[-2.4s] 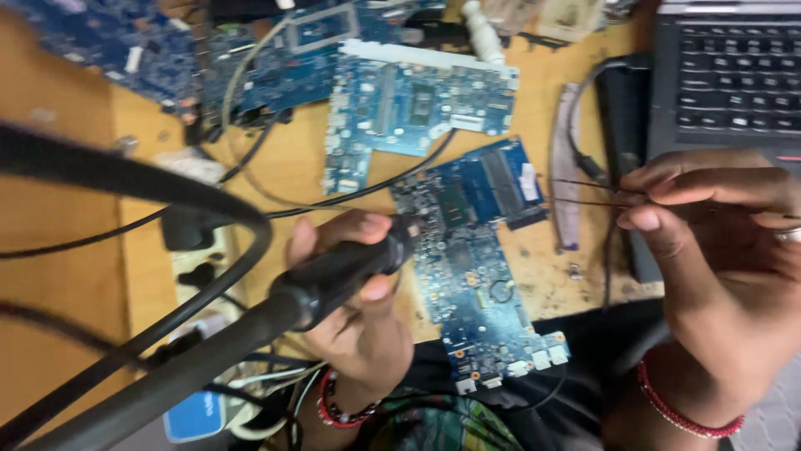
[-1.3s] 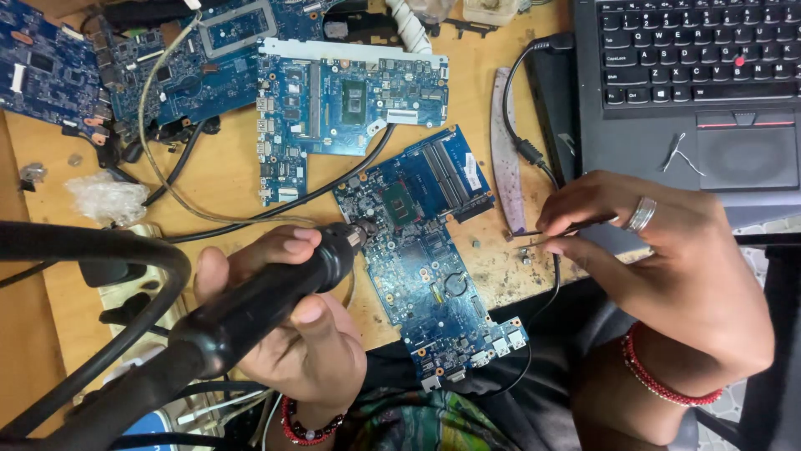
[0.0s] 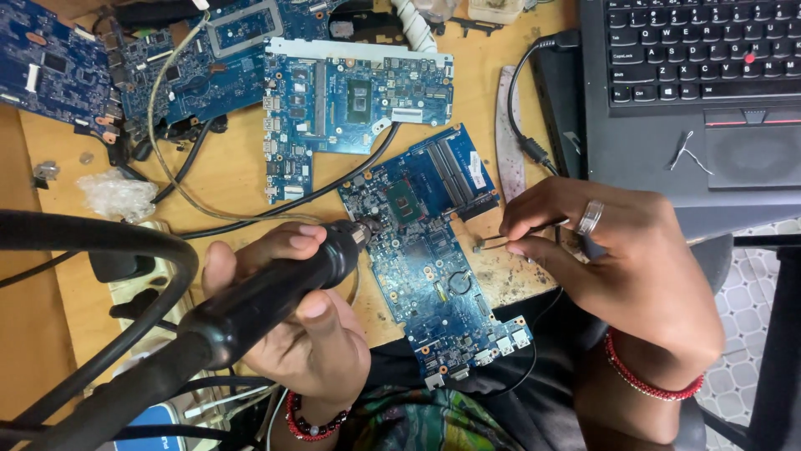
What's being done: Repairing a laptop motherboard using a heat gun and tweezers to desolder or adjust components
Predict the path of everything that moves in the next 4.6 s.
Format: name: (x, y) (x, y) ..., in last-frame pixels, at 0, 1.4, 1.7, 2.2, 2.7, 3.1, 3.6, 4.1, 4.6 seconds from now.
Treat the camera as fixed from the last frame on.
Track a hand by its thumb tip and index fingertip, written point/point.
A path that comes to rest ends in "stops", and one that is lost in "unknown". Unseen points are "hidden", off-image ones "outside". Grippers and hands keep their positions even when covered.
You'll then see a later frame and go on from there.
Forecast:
black tweezers: (522, 233) (506, 231) (505, 228) (509, 244) (511, 231) (506, 219) (502, 223) stops
right hand: (512, 239)/(514, 245) (495, 236)/(498, 244) (499, 236)/(500, 239) (504, 249)/(503, 253) (502, 238)/(517, 247) (485, 226)/(495, 219) (480, 228)/(495, 231) (476, 230)/(501, 235) (475, 231)/(488, 225)

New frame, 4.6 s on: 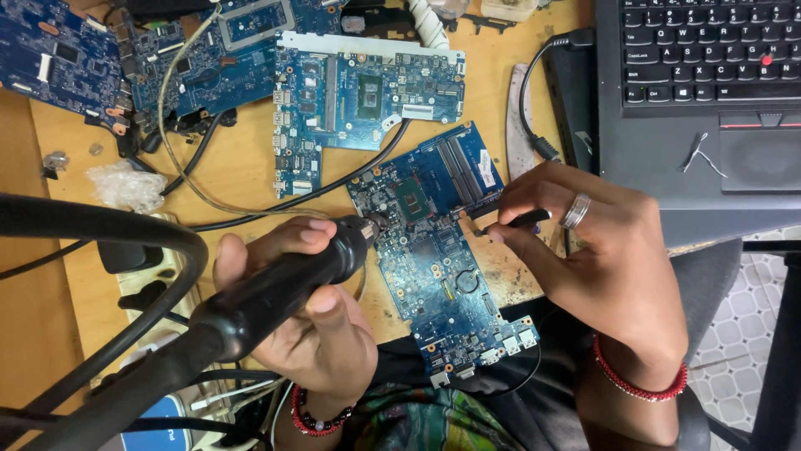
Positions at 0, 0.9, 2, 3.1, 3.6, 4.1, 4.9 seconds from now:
black tweezers: (513, 222) (479, 211) (443, 215) (441, 217) (443, 216) (441, 216) (476, 198)
right hand: (488, 229)/(501, 224) (475, 214)/(488, 211) (433, 228)/(435, 216) (429, 226)/(434, 220) (434, 224)/(438, 222) (431, 225)/(436, 216) (465, 198)/(474, 191)

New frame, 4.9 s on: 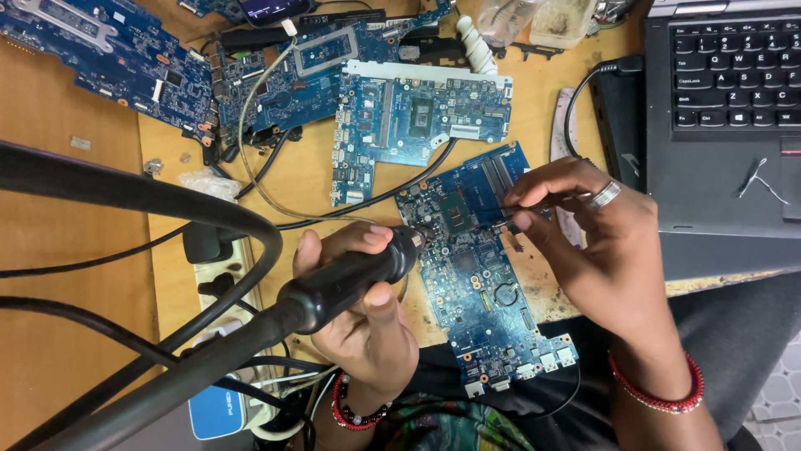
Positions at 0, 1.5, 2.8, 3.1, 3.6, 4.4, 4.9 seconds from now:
black tweezers: (521, 213) (503, 221) (515, 226) (512, 225) (509, 225) (515, 220) (524, 213)
right hand: (511, 213)/(519, 206) (504, 220)/(507, 220) (507, 239)/(509, 235) (504, 236)/(504, 228) (503, 233)/(503, 230) (505, 222)/(508, 214) (502, 211)/(528, 208)

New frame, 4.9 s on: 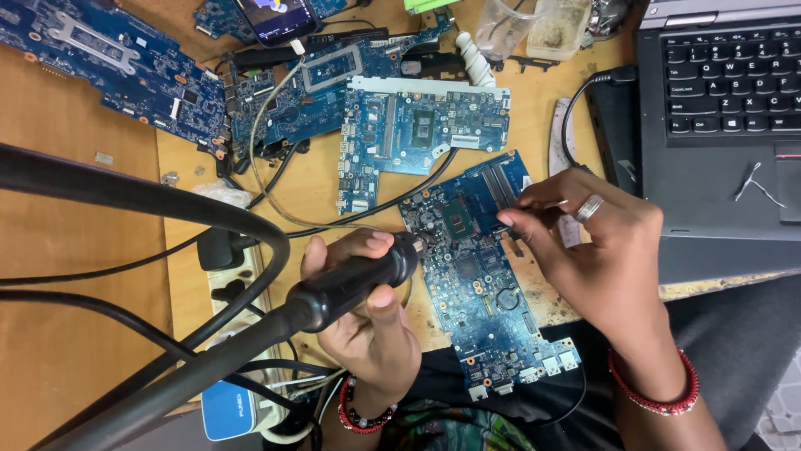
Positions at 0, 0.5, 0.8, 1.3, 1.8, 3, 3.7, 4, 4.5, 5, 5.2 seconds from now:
black tweezers: (518, 217) (533, 210) (530, 208) (526, 213) (514, 221) stops
right hand: (497, 216)/(523, 212) (506, 204)/(540, 211) (502, 205)/(535, 208) (501, 206)/(525, 203) (495, 214)/(498, 208) (492, 214)/(489, 214) stops

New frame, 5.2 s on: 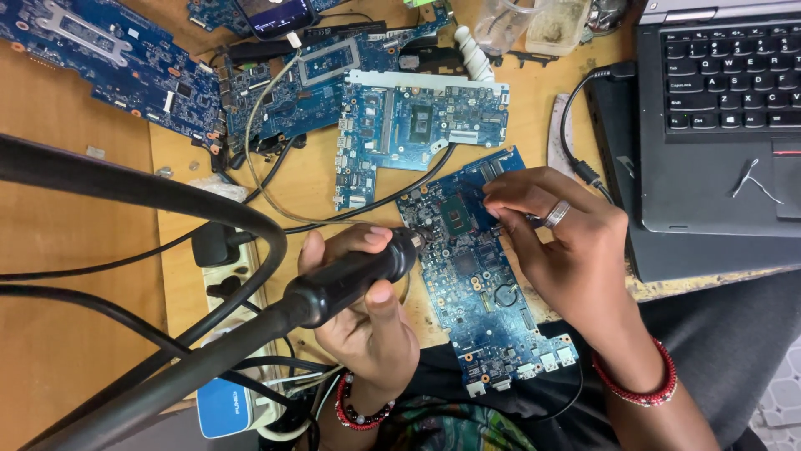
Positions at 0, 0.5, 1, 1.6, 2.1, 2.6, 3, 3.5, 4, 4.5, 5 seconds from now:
black tweezers: (508, 215) (508, 215) (510, 215) (496, 215) (491, 222) (490, 227) (498, 226) (505, 221) (497, 227) (509, 220) (506, 221)
right hand: (491, 205)/(489, 204) (492, 203)/(491, 204) (486, 208)/(493, 197) (481, 225)/(492, 210) (480, 229)/(485, 219) (483, 228)/(482, 226) (492, 221)/(501, 222) (498, 222)/(505, 227) (491, 227)/(495, 230) (501, 222)/(508, 226) (493, 224)/(496, 226)

